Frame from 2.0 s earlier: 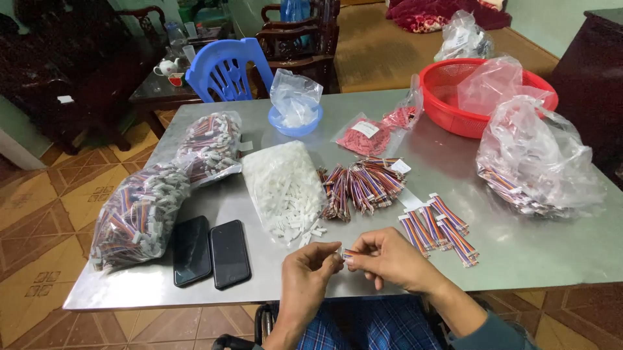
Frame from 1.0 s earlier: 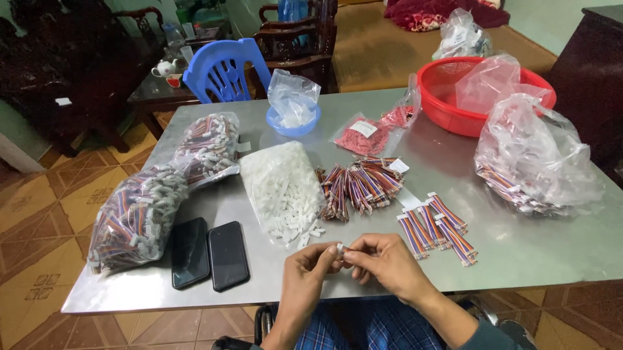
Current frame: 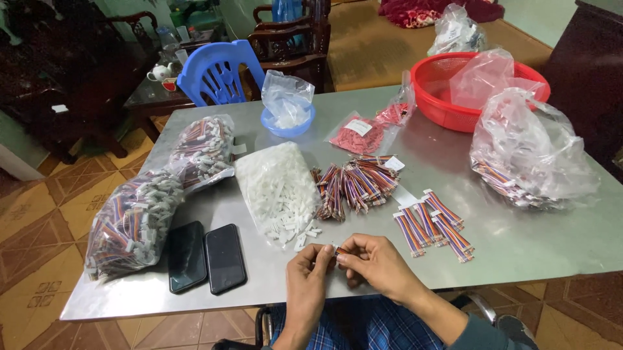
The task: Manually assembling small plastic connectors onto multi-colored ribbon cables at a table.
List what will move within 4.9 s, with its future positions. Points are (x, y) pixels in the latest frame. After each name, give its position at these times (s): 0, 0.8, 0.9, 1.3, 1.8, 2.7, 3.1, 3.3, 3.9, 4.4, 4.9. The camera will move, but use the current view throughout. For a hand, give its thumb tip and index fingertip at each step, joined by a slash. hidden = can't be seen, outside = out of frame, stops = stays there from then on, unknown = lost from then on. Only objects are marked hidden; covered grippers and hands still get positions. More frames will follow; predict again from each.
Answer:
multi-colored ribbon cable: (348, 254) (418, 225) (421, 225) (421, 225) (420, 236) stops
multi-colored ribbon cable: hidden hidden hidden (331, 204) (339, 232) (349, 257) (349, 270) (347, 275) (355, 301) (341, 273) (350, 258)
multi-colored ribbon cable: hidden hidden hidden (334, 202) (332, 229) (326, 238) stops
small white plastic connector: (335, 249) (402, 223) stops
left hand: (330, 245)/(339, 260) (356, 212)/(332, 204) (342, 209)/(331, 205) (323, 199)/(328, 197) (342, 252)/(332, 239) (351, 273)/(333, 244) (338, 250)/(338, 249) (339, 252)/(338, 260) (339, 275)/(335, 279) (327, 262)/(329, 271) (306, 257)/(298, 247)
right hand: (336, 257)/(340, 262) (403, 230)/(415, 234) (405, 229)/(417, 231) (405, 228)/(415, 229) (338, 250)/(335, 252) (340, 248)/(350, 256) (334, 256)/(350, 273) (333, 264)/(345, 274) (337, 290)/(355, 292) (332, 274)/(335, 279) (339, 258)/(342, 265)

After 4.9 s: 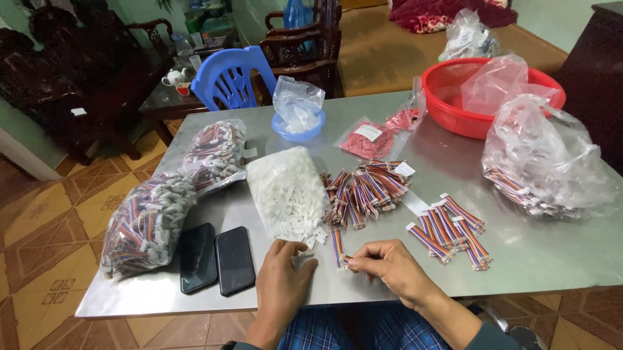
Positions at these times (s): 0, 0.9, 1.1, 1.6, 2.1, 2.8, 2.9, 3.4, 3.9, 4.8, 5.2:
small white plastic connector: (308, 253) (340, 253) (342, 254) (345, 257) (349, 260) (350, 261) (349, 261) (348, 260) (349, 262) (348, 256) (346, 254)
left hand: (314, 261)/(307, 251) (337, 251)/(341, 245) (338, 250)/(342, 244) (340, 252)/(346, 247) (344, 255)/(349, 250) (346, 262)/(350, 251) (345, 260)/(350, 252) (345, 259)/(349, 253) (346, 259)/(350, 253) (347, 257)/(350, 251) (343, 253)/(347, 265)
right hand: (347, 264)/(350, 270) (353, 259)/(348, 265) (353, 259)/(348, 266) (352, 260)/(350, 268) (355, 262)/(359, 272) (354, 263)/(362, 275) (355, 264)/(355, 271) (351, 265)/(356, 273) (353, 263)/(355, 273) (351, 265)/(358, 273) (347, 264)/(353, 273)

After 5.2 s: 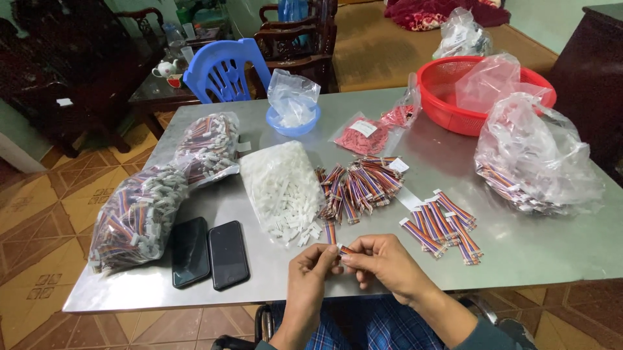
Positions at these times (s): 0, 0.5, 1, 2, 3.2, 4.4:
multi-colored ribbon cable: (352, 253) (354, 252) (353, 252) (352, 252) (420, 225) (434, 234)
multi-colored ribbon cable: (331, 234) (331, 234) (331, 234) (331, 234) (331, 234) (344, 236)
small white plastic connector: (340, 247) (343, 247) (341, 247) (341, 248) (401, 222) (411, 233)
left hand: (337, 246)/(341, 258) (341, 247)/(348, 255) (338, 244)/(343, 261) (338, 246)/(342, 258) (355, 262)/(322, 260) (343, 255)/(347, 260)
right hand: (341, 258)/(346, 266) (345, 256)/(349, 263) (341, 255)/(345, 262) (342, 254)/(341, 259) (404, 227)/(407, 230) (335, 252)/(338, 253)

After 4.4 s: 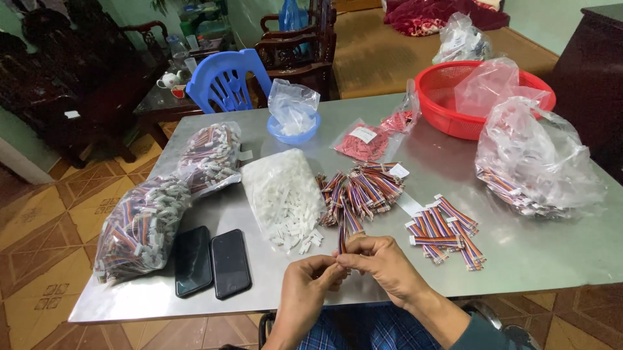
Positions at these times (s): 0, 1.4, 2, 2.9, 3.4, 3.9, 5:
multi-colored ribbon cable: (343, 245) (354, 280) (357, 285) (346, 275) (359, 253) (355, 256) (356, 259)
small white plastic connector: hidden hidden hidden hidden (307, 247) (341, 255) (339, 254)
left hand: (344, 263)/(348, 267) (344, 259)/(344, 260) (345, 263)/(344, 265) (336, 263)/(334, 272) (310, 249)/(308, 247) (339, 259)/(339, 254) (335, 254)/(344, 244)
right hand: (336, 260)/(338, 261) (341, 266)/(354, 275) (340, 270)/(356, 279) (335, 274)/(342, 284) (352, 252)/(357, 262) (347, 254)/(347, 263) (348, 259)/(348, 268)

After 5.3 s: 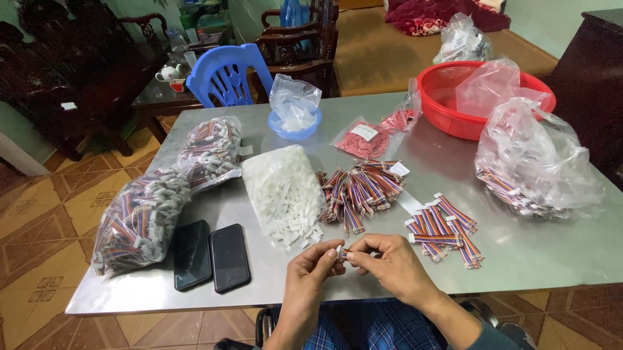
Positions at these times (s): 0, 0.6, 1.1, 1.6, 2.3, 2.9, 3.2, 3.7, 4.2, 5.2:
left hand: (336, 251)/(343, 243) (338, 252)/(345, 247) (340, 258)/(347, 247) (342, 261)/(349, 252) (342, 260)/(349, 251) (340, 260)/(349, 251) (339, 261)/(349, 253) (337, 250)/(342, 267) (337, 252)/(343, 264) (340, 246)/(346, 260)

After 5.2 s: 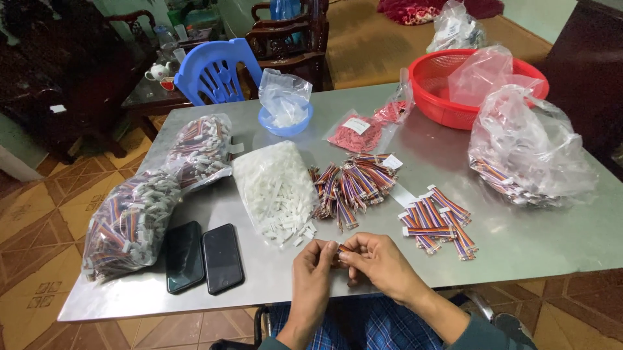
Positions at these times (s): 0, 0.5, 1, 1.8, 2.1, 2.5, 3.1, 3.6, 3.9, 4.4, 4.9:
multi-colored ribbon cable: (349, 252) (405, 227) (428, 228) stops
multi-colored ribbon cable: hidden hidden (329, 212) (342, 242) (349, 255) (344, 270) (353, 284) (341, 252) (350, 248) (354, 246) (348, 249)
small white plastic connector: (338, 248) (387, 222) (410, 215) stops
left hand: (334, 242)/(340, 256) (364, 239)/(363, 215) (328, 225)/(329, 219) (345, 262)/(327, 254) (353, 273)/(330, 265) (338, 251)/(339, 252) (344, 261)/(341, 264) (329, 240)/(328, 251) (332, 261)/(330, 240) (323, 263)/(322, 264) (329, 243)/(332, 236)
right hand: (338, 255)/(342, 259) (388, 228)/(393, 231) (392, 217)/(395, 219) (336, 256)/(345, 263) (339, 250)/(350, 257) (332, 262)/(342, 275) (340, 276)/(350, 282) (331, 252)/(329, 256) (340, 248)/(341, 255) (346, 245)/(348, 255) (342, 248)/(339, 256)

